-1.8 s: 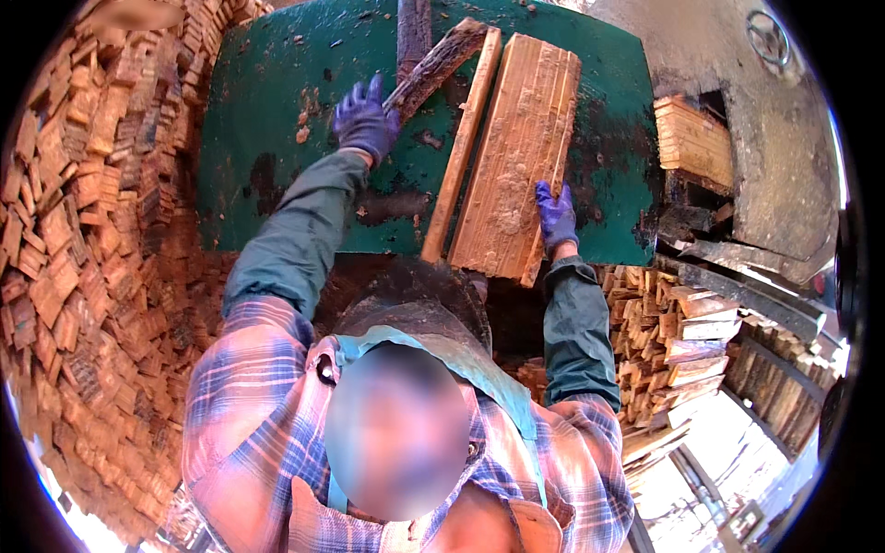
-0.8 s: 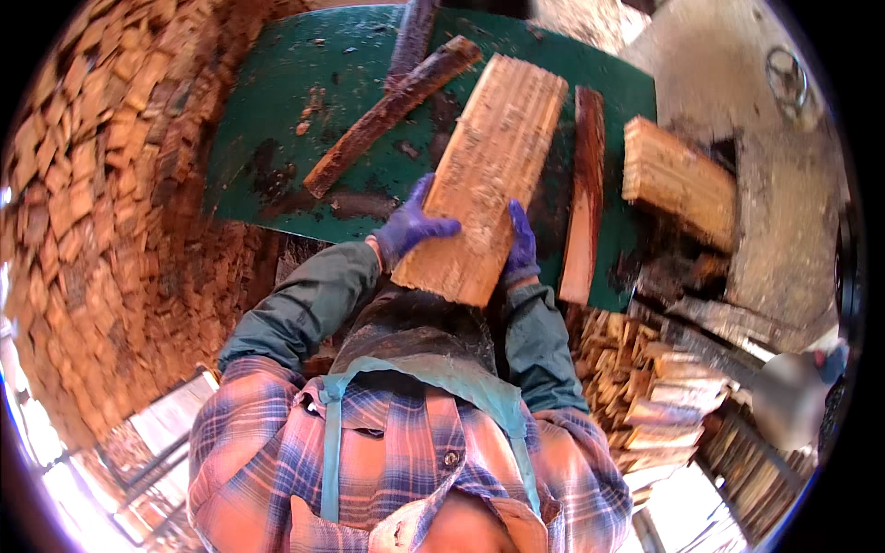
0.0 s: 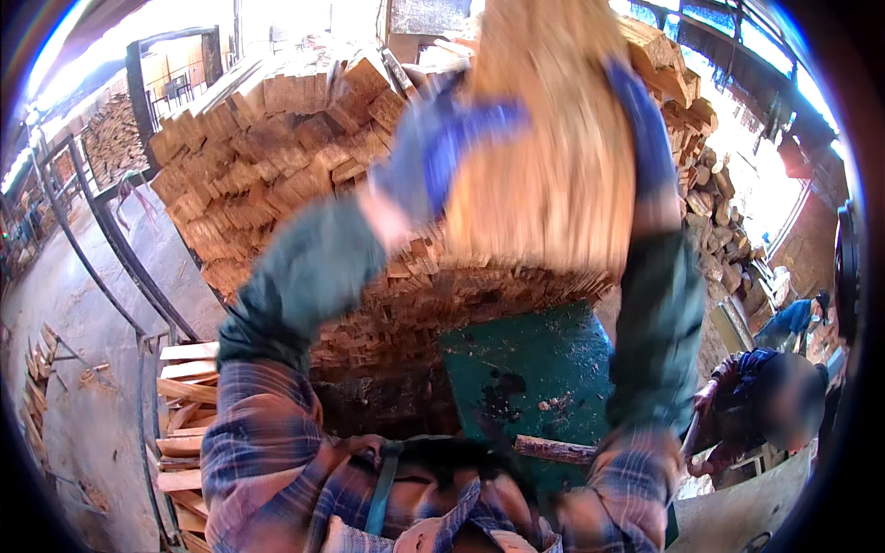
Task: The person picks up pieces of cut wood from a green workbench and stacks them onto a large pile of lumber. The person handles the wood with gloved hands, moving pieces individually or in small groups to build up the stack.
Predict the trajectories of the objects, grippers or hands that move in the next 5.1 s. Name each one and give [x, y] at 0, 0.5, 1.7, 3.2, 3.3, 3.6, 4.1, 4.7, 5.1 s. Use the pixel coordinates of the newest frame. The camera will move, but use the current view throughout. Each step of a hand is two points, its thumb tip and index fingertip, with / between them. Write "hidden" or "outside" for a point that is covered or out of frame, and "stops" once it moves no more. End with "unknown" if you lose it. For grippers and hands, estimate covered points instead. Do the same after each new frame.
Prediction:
reddish bark-edged offcut: outside outside [582, 500] [579, 427] stops
bundle of sawn wood slats: outside outside outside [619, 544] [615, 547] [593, 552] [572, 541] [638, 410] [584, 41]
left hand: [522, 153]/[513, 98] [478, 245]/[482, 241] [535, 520]/[540, 540] [624, 512]/[626, 503] [618, 514]/[621, 505] [528, 546]/[542, 527] [506, 550]/[525, 524] [532, 504]/[545, 437] [529, 10]/[555, 19]
right hand: [626, 110]/[597, 89] [412, 321]/[412, 317] outside outside outside outside outside [624, 462]/[610, 433] [642, 50]/[641, 33]

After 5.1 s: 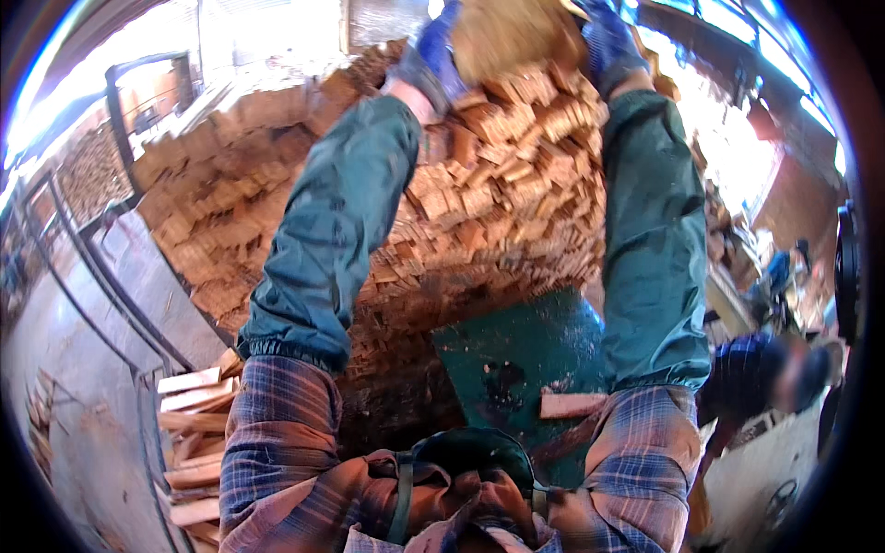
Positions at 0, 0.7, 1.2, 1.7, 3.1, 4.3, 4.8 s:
bundle of sawn wood slats: [687, 543] [687, 543] [678, 538] [631, 519] [574, 501] [589, 474] [516, 218]
narrow wood slat: hidden outside outside [603, 539] outside hidden hidden
left hand: [460, 16]/[484, 20] [585, 451]/[590, 453] [672, 505]/[679, 490] [584, 501]/[589, 482] [510, 494]/[523, 481] [559, 496]/[565, 479] [449, 332]/[443, 243]
right hand: [564, 33]/[563, 18] outside [653, 552]/[644, 552] [598, 526]/[593, 535] outside [559, 482]/[554, 471] [525, 271]/[522, 241]

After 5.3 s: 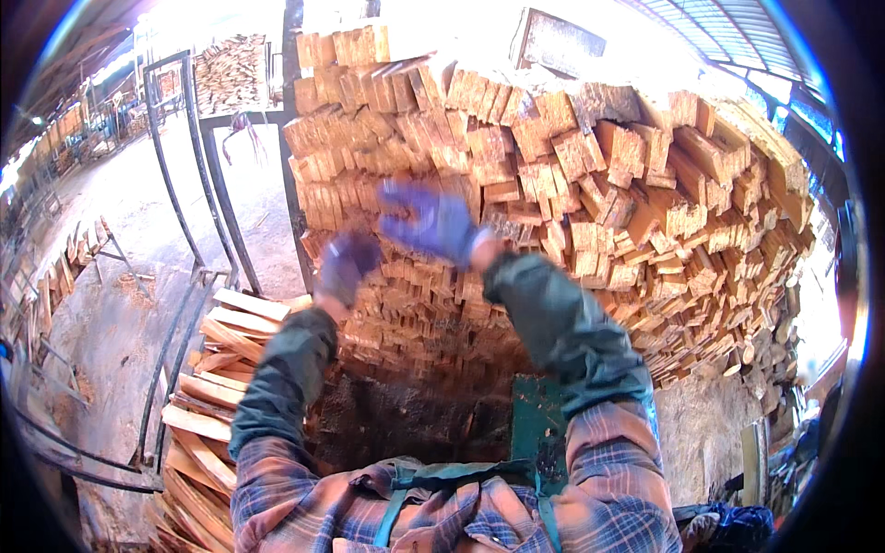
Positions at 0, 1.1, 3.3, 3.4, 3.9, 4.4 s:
bundle of sawn wood slats: hidden outside outside outside [543, 551] [630, 502]
left hand: [351, 238]/[365, 233] outside [506, 547]/[516, 520] [521, 545]/[528, 524] outside/[549, 532] outside/[581, 494]
right hand: [398, 219]/[393, 183] outside outside outside outside [600, 504]/[631, 497]

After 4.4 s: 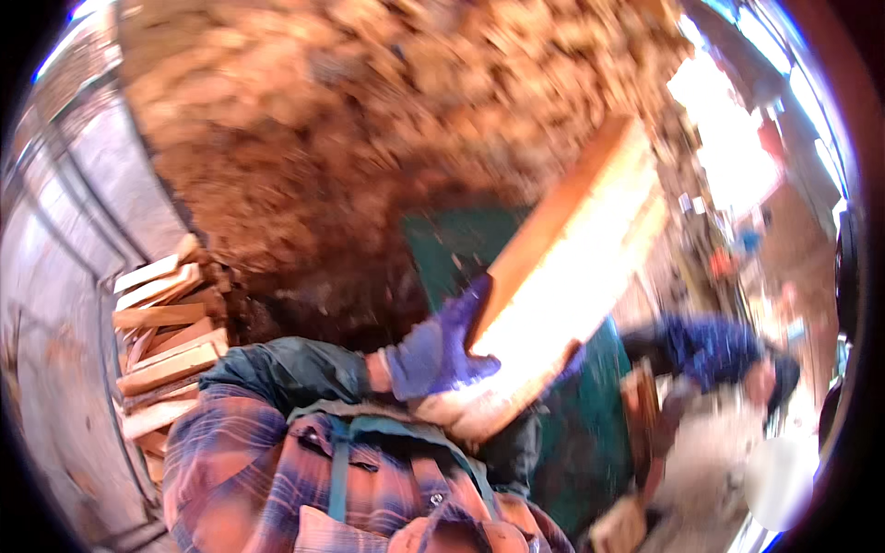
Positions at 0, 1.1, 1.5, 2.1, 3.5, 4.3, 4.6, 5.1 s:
bundle of sawn wood slats: [553, 283] outside outside outside hidden hidden hidden hidden
bundle of sawn wood slats: [618, 527] [618, 527] [618, 527] [618, 527] [618, 527] [618, 527] [618, 527] [563, 468]
left hand: [497, 363]/[485, 280] outside outside outside [212, 247]/[205, 237] [416, 344]/[426, 339] [583, 413]/[602, 399] [559, 435]/[553, 414]
right hand: [523, 301]/[554, 283] outside outside outside [154, 208]/[150, 194] [490, 451]/[488, 444] [567, 481]/[557, 483] [548, 482]/[527, 468]

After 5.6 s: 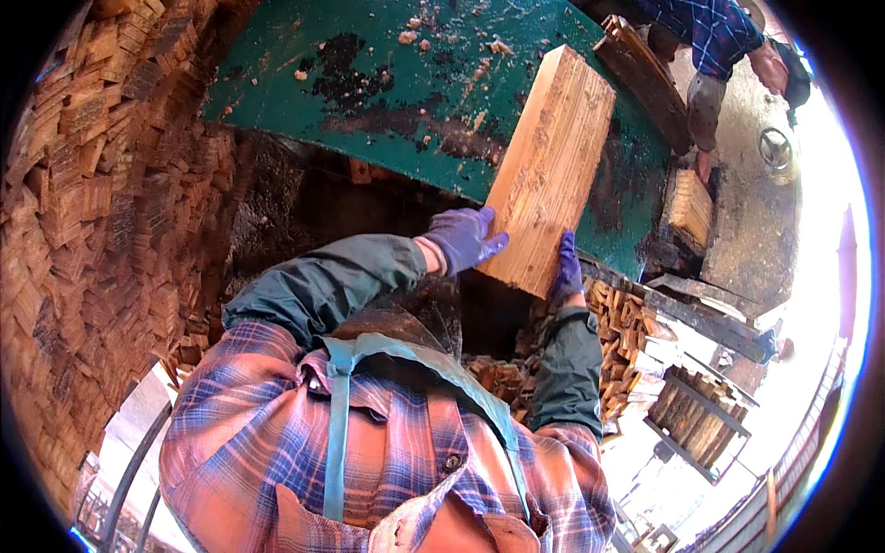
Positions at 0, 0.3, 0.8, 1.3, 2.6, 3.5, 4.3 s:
bark-edged wood plank: hidden [619, 206] [619, 206] [619, 206] [585, 167] [501, 63] [501, 63]
bundle of sawn wood slats: [689, 207] [689, 207] [689, 207] [689, 207] [689, 207] [649, 209] [617, 225]
left hand: [504, 242]/[483, 221] [504, 244]/[487, 194] [529, 204]/[526, 153] unknown
right hand: [565, 234]/[549, 234] [595, 247]/[616, 248] [549, 206]/[523, 196] unknown

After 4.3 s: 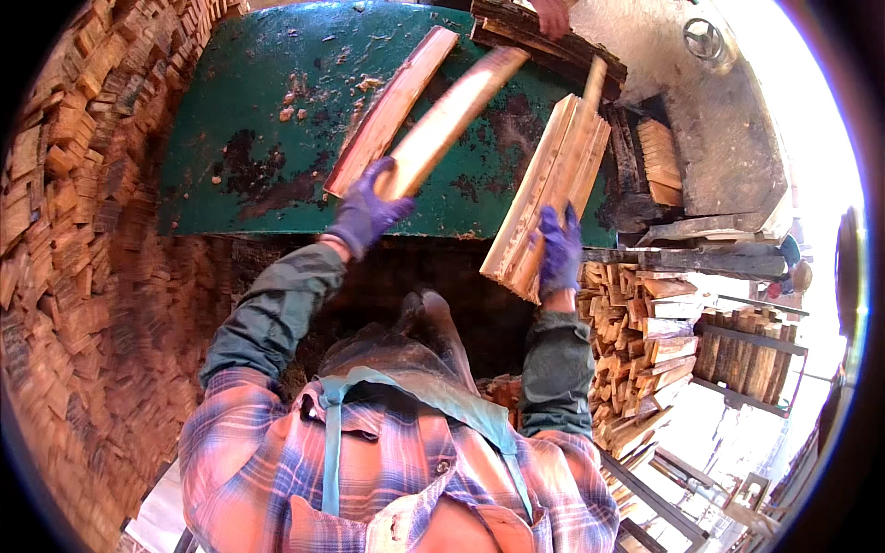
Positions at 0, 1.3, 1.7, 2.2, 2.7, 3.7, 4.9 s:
pale wood plank: [449, 122] hidden hidden [420, 98] stops
orange wood offcut: hidden hidden hidden [656, 208] [651, 202] [503, 121] [503, 121]
bundle of sawn wood slats: [660, 162] [660, 162] [660, 162] [660, 162] [660, 162] [614, 159] [552, 192]

